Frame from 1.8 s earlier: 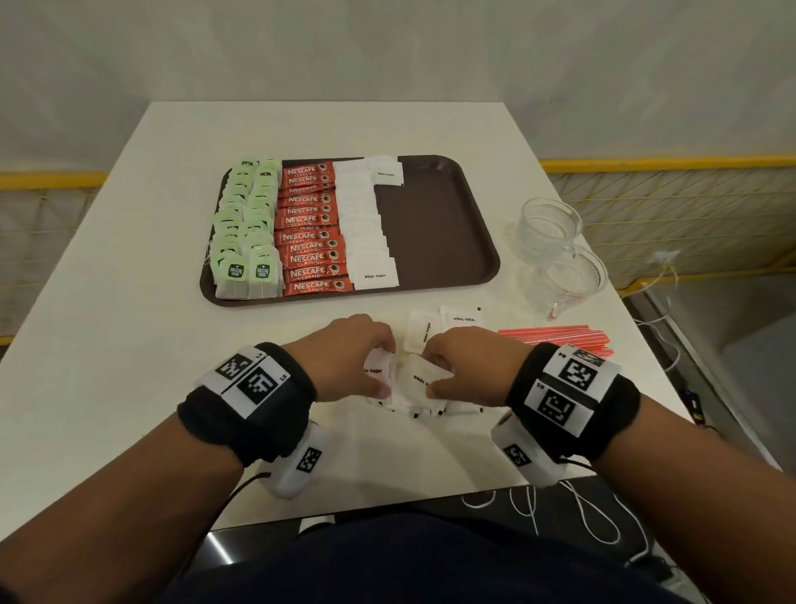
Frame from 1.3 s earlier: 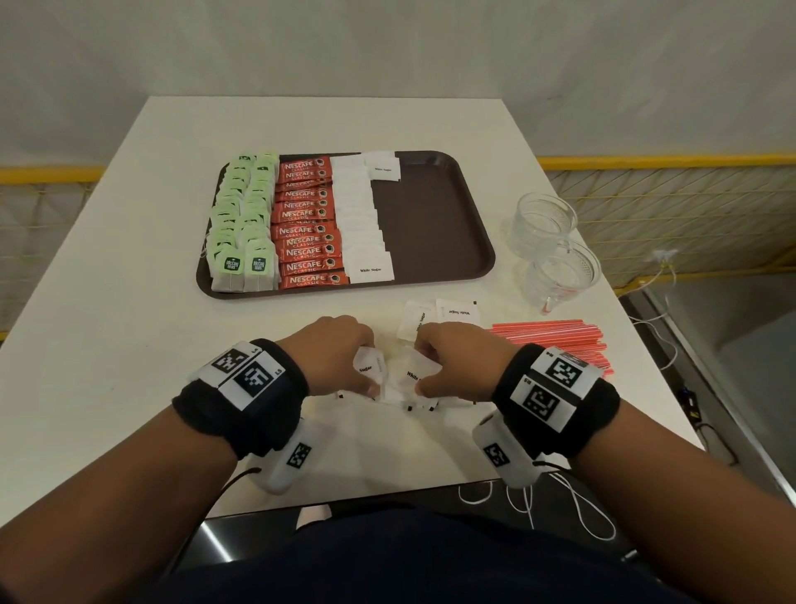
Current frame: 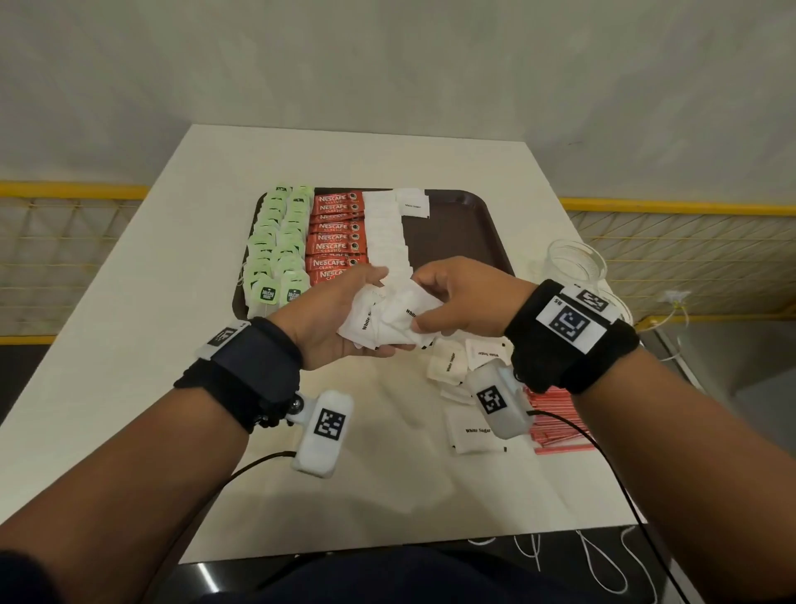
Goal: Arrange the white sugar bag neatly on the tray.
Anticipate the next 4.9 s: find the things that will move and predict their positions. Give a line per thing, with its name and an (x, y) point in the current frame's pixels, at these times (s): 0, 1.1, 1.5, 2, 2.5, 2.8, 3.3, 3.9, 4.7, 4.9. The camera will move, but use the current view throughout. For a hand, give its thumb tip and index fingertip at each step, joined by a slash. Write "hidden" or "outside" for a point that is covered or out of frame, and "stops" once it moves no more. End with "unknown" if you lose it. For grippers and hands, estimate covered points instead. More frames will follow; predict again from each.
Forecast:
bunch of white sugar packets: (386, 316) (344, 183) (340, 189) (345, 195) (362, 183) (355, 182) (351, 195) (357, 184) (349, 200) (355, 199)
white sugar packet: hidden (428, 180) (418, 209) (415, 206) (413, 205) (412, 204) hidden hidden hidden hidden
white sugar packet: hidden hidden hidden hidden (379, 185) (417, 182) (417, 212) hidden hidden hidden
white sugar packet: hidden hidden hidden hidden hidden hidden hidden (370, 186) (415, 212) (416, 215)
left hand: (390, 279)/(406, 290) (350, 175)/(348, 168) (345, 181)/(343, 176) (352, 189)/(353, 185) (375, 184)/(365, 175) (364, 182)/(354, 171) (361, 194)/(355, 182) (362, 189)/(356, 175) (353, 199)/(348, 188) (359, 198)/(356, 187)
right hand: (411, 324)/(412, 312) (435, 183)/(444, 178) (425, 207)/(429, 201) (420, 200)/(430, 200) (387, 190)/(396, 184) (428, 185)/(436, 177) (425, 211)/(430, 206) (384, 184)/(394, 191) (423, 213)/(430, 216) (424, 202)/(437, 211)

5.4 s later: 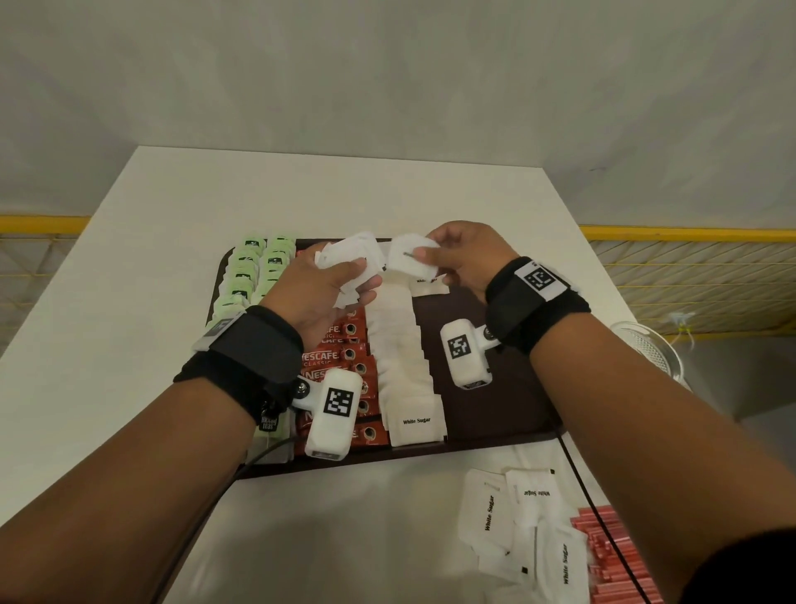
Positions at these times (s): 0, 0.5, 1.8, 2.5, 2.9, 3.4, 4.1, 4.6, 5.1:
bunch of white sugar packets: (350, 262) (342, 275) (347, 279) (374, 286) (348, 292) (359, 295) (358, 309) (369, 304) hidden
white sugar packet: (412, 255) (431, 286) hidden hidden hidden hidden hidden hidden hidden
white sugar packet: hidden hidden hidden (394, 283) (440, 293) (434, 298) hidden hidden hidden
left hand: (365, 262)/(362, 246) (353, 274)/(355, 260) (359, 264)/(349, 263) (389, 282)/(391, 272) (349, 283)/(371, 281) (371, 285)/(373, 279) (359, 286)/(376, 282) (365, 295)/(376, 284) (368, 283)/(377, 280)
right hand: (414, 255)/(424, 250) (427, 282)/(440, 279) (442, 284)/(449, 280) (400, 272)/(406, 280) (446, 291)/(452, 292) (435, 294)/(457, 283) (450, 295)/(454, 294) (427, 273)/(445, 280) (458, 310)/(465, 307)

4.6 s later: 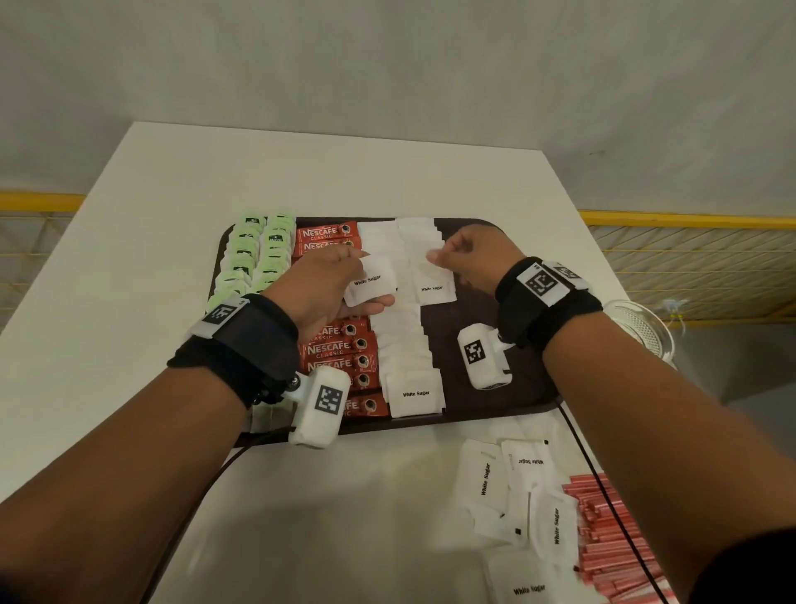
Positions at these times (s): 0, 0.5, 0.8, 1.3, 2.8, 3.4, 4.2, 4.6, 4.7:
pile of white sugar packets: (517, 509) (517, 509) (517, 509) (517, 509) (500, 547) (502, 540) (499, 561) (491, 551) (484, 550)
left hand: (365, 272)/(376, 261) (369, 259)/(378, 256) (370, 269)/(380, 267) (467, 337)/(470, 337) (500, 567)/(485, 478) (496, 560)/(498, 496) (492, 557)/(479, 516) (483, 548)/(482, 500) (467, 539)/(464, 503)
right hand: (427, 251)/(444, 259) (456, 288)/(464, 286) (446, 291)/(457, 288) (493, 380)/(510, 379) (561, 541)/(507, 479) (544, 535)/(523, 495) outside/(499, 556) (488, 603)/(492, 526) outside/(491, 529)

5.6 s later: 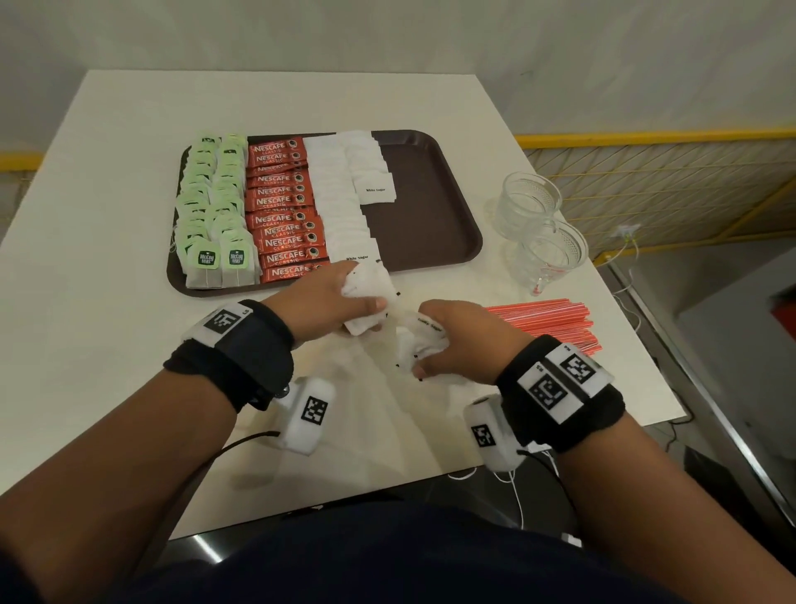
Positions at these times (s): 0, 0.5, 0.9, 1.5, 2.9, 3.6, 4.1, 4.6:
pile of white sugar packets: (392, 318) (350, 234) (314, 214) (294, 182) (284, 168) (280, 181) (294, 180) (285, 185)
white sugar packet: hidden hidden hidden (325, 201) (336, 180) (379, 200) (376, 202) (373, 203)
white sugar packet: hidden hidden hidden hidden hidden hidden (319, 190) (401, 197)
left hand: (389, 300)/(385, 283) (334, 205)/(356, 207) (327, 208)/(333, 197) (304, 178)/(297, 163) (301, 164)/(289, 150) (300, 178)/(287, 163) (310, 182)/(301, 163) (290, 187)/(288, 170)
right hand: (410, 371)/(422, 339) (336, 250)/(348, 228) (311, 233)/(343, 235) (345, 154)/(355, 149) (346, 182)/(353, 182) (384, 199)/(392, 191) (324, 176)/(340, 181) (400, 193)/(413, 199)

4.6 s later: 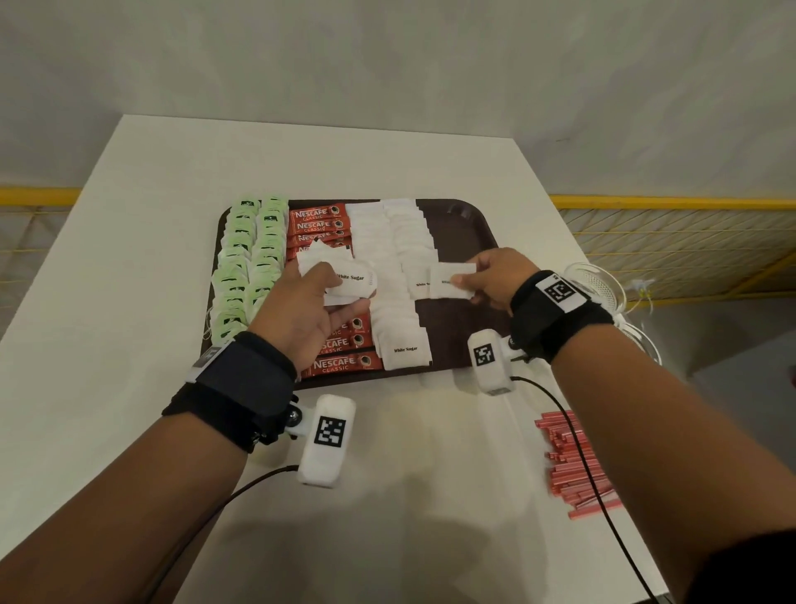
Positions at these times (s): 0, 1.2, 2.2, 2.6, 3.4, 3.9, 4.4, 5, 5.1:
pile of white sugar packets: (337, 274) (377, 271) (361, 281) (389, 277) (382, 280) (370, 282) (353, 287) (376, 293) (378, 290)
white sugar packet: (352, 278) (406, 275) (431, 299) hidden hidden (435, 307) hidden hidden hidden
white sugar packet: hidden hidden hidden (410, 294) (411, 283) (438, 271) (439, 310) (434, 318) hidden
left hand: (343, 278)/(341, 256) (398, 280)/(392, 248) (366, 282)/(364, 261) (396, 284)/(389, 256) (394, 287)/(382, 265) (384, 282)/(371, 260) (366, 288)/(358, 269) (386, 299)/(378, 273) (393, 298)/(383, 269)
right hand: (452, 278)/(463, 281) (418, 277)/(425, 268) (440, 271)/(457, 285) (413, 302)/(422, 297) (425, 291)/(433, 281) (453, 278)/(457, 275) (450, 312)/(463, 316) (413, 285)/(428, 293) (396, 303)/(417, 296)

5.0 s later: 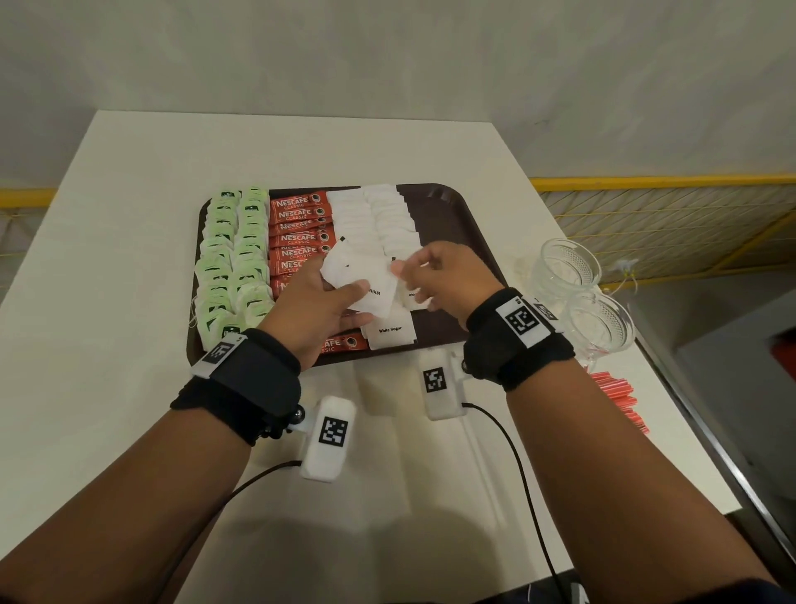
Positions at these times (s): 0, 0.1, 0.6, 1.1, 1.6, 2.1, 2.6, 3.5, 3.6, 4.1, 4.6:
pile of white sugar packets: (358, 275) (359, 272) (352, 265) (344, 264) (346, 274) (347, 281) (352, 273) (352, 285) (354, 285) (398, 304) (436, 296)
white sugar packet: (374, 289) (380, 292) (383, 292) (395, 258) (431, 296) (424, 299) (425, 303) hidden hidden hidden hidden
white sugar packet: hidden hidden hidden hidden hidden hidden (397, 259) (431, 306) (430, 306) (434, 310) hidden
left hand: (367, 280)/(359, 256) (374, 278)/(363, 251) (361, 263)/(360, 250) (358, 265)/(350, 246) (356, 272)/(343, 253) (358, 282)/(348, 259) (359, 262)/(358, 253) (349, 273)/(359, 270) (341, 277)/(352, 274) (399, 288)/(379, 274) (405, 295)/(398, 290)
right hand: (393, 265)/(409, 273) (377, 283)/(397, 276) (387, 295)/(397, 277) (399, 273)/(412, 264) (433, 294)/(432, 283) (422, 288)/(437, 271) (407, 261)/(416, 255) (413, 305)/(421, 294) (413, 305)/(427, 292) (399, 286)/(402, 282) (453, 298)/(460, 296)

